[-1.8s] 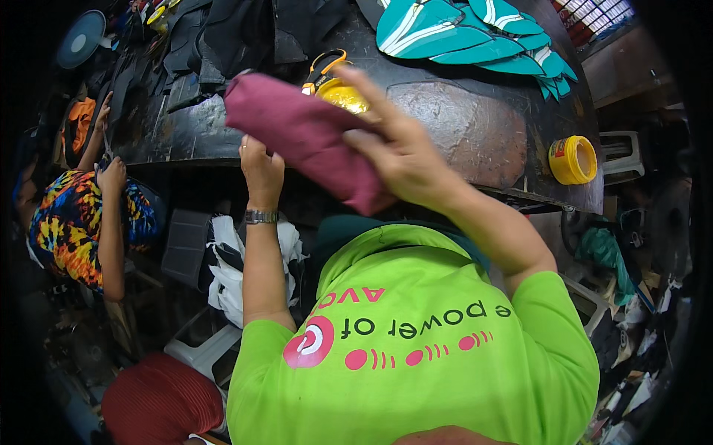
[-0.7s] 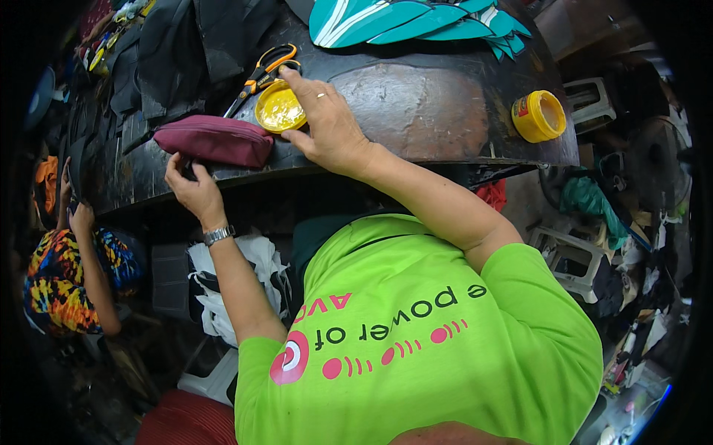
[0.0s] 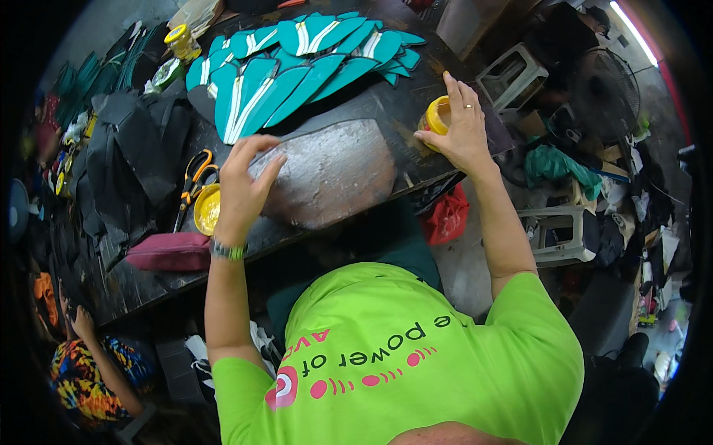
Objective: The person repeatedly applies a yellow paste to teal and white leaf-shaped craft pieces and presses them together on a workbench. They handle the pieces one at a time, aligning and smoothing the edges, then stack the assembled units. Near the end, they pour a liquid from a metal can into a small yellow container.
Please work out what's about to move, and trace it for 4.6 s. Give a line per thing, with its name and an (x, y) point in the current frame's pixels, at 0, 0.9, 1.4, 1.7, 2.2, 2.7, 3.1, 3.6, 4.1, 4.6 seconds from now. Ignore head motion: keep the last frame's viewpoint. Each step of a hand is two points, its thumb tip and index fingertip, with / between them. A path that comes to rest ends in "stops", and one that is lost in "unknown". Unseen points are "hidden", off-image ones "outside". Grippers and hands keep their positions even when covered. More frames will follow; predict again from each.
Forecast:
teal piece with white stripes: (316, 33) (316, 33) (316, 33) (311, 31) (353, 156) (333, 171) stops
left hand: (282, 160)/(274, 144) (295, 124)/(286, 89) (294, 77)/(270, 82) (296, 61)/(296, 48) (280, 190)/(298, 181) (337, 183)/(338, 156) (339, 184)/(334, 155) (335, 193)/(328, 159) (334, 199)/(323, 165) (324, 185)/(317, 163)
right hand: (420, 133)/(446, 75) (360, 45)/(393, 30) (353, 52)/(383, 30) (445, 119)/(452, 80) (460, 103)/(465, 102) (424, 147)/(405, 158) (358, 143)/(361, 124) (358, 162)/(358, 128) (353, 158)/(353, 124) (359, 166)/(337, 161)

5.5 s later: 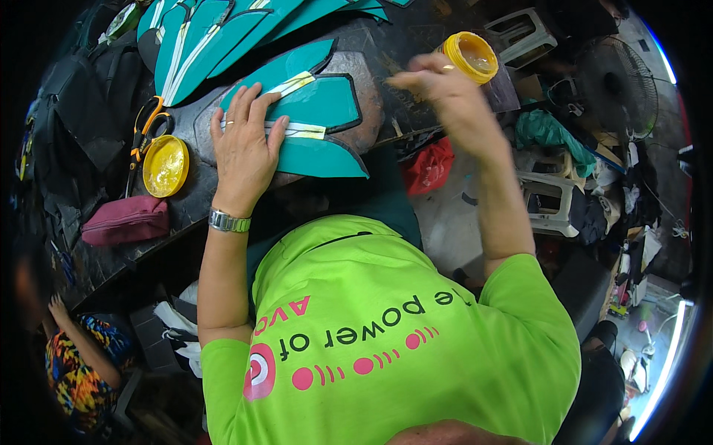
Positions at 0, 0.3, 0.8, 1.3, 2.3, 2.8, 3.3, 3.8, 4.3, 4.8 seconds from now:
right hand: (417, 77)/(397, 83) (311, 116)/(298, 79) (373, 101)/(337, 97) (337, 129)/(318, 98) (353, 97)/(337, 83) (335, 152)/(322, 125) (335, 161)/(341, 110) (325, 162)/(324, 114) (331, 108)/(348, 67) (317, 121)/(318, 82)

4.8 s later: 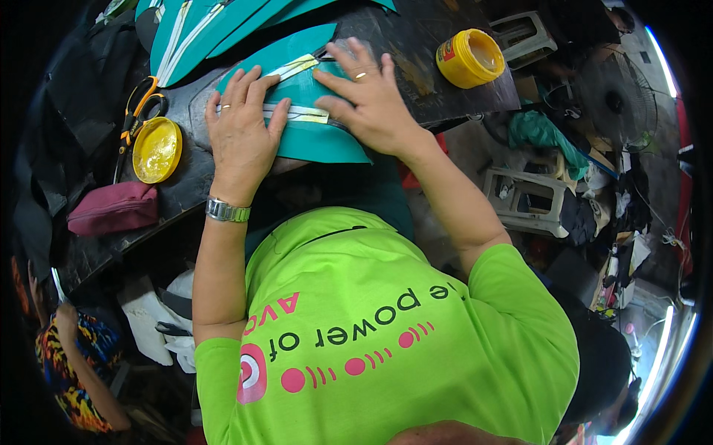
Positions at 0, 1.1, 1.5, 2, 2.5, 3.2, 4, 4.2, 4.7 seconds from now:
right hand: (321, 107)/(323, 68) (376, 126)/(360, 101) (368, 122)/(355, 90) (485, 42)/(489, 45) (412, 114)/(387, 107) (389, 143)/(364, 115) (344, 156)/(363, 104) (330, 172)/(360, 102) (332, 184)/(327, 126)

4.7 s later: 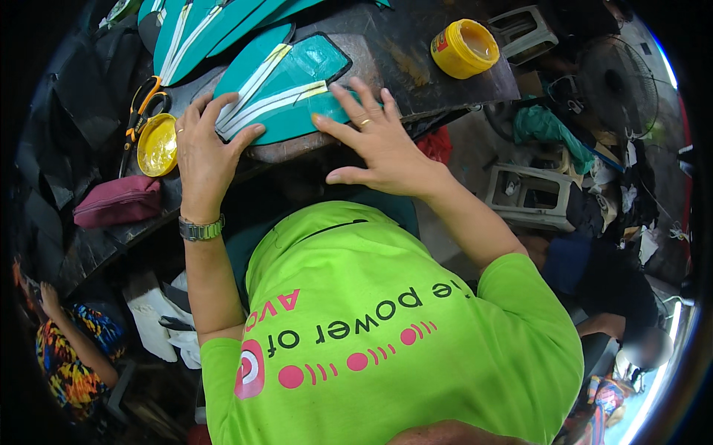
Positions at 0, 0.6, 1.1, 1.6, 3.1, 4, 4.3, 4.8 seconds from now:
teal piece with white stripes: (286, 75) (277, 94) outside outside hidden hidden hidden hidden
teal piece with white stripes: (196, 28) (196, 28) (196, 28) (196, 28) (277, 104) stops
left hand: (255, 129)/(231, 96) (227, 126)/(213, 101) (343, 66)/(340, 42) (218, 73)/(199, 38) (294, 123)/(289, 99) (288, 124)/(281, 102) stops
right hand: (329, 175)/(323, 118) (359, 155)/(377, 95) (396, 38)/outside outside (366, 97)/(339, 81) (338, 125)/(315, 108) (338, 96)/(320, 73) (343, 102)/(324, 77)

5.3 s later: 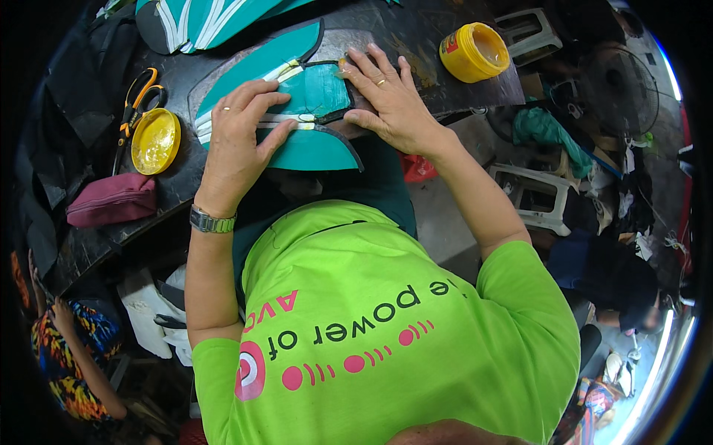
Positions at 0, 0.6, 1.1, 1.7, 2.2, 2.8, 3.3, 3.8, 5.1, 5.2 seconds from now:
teal piece with white stripes: (280, 100) (279, 100) (279, 99) (282, 99) (282, 101) (282, 102) (283, 99) (286, 95) (282, 79) (281, 79)
left hand: (289, 124)/(284, 98) (288, 162)/(287, 97) (288, 175)/(285, 102) (303, 122)/(281, 71) (296, 122)/(271, 81) (284, 126)/(265, 84) (272, 122)/(262, 84) (272, 167)/(266, 108) (283, 144)/(263, 96) (281, 144)/(262, 96)
right hand: (342, 117)/(339, 69) (355, 132)/(336, 99) (325, 129)/(313, 104) (301, 62)/(314, 23) (298, 96)/(287, 56) (301, 87)/(279, 58) (328, 157)/(303, 134) (328, 108)/(315, 74) (341, 143)/(318, 110) (317, 133)/(299, 96)

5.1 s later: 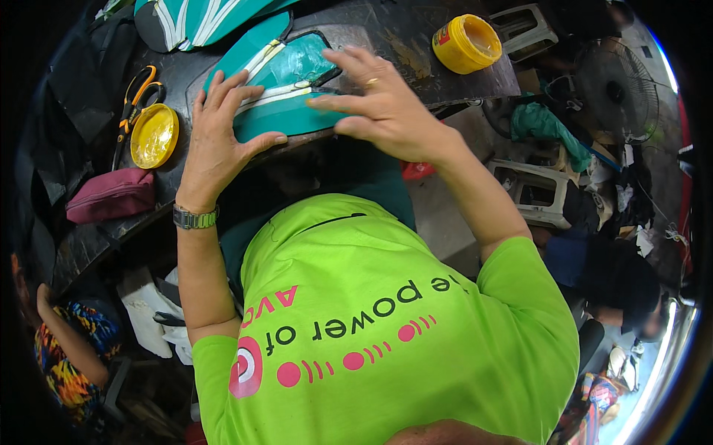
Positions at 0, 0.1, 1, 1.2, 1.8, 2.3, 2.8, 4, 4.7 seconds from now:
teal piece with white stripes: (277, 73) (276, 74) (277, 74) (276, 74) (276, 75) (275, 77) (275, 80) outside outside
left hand: (279, 136)/(259, 90) (277, 137)/(258, 91) (266, 133)/(253, 98) (260, 135)/(249, 101) (261, 134)/(242, 95) (260, 131)/(237, 87) (237, 113)/(219, 85) (291, 124)/(285, 103) (297, 124)/(291, 104)
right hand: (335, 132)/(313, 102) (312, 126)/(295, 89) (327, 160)/(359, 93) (307, 175)/(323, 101) (315, 160)/(336, 86) (315, 143)/(297, 99) (353, 160)/(327, 122) outside outside

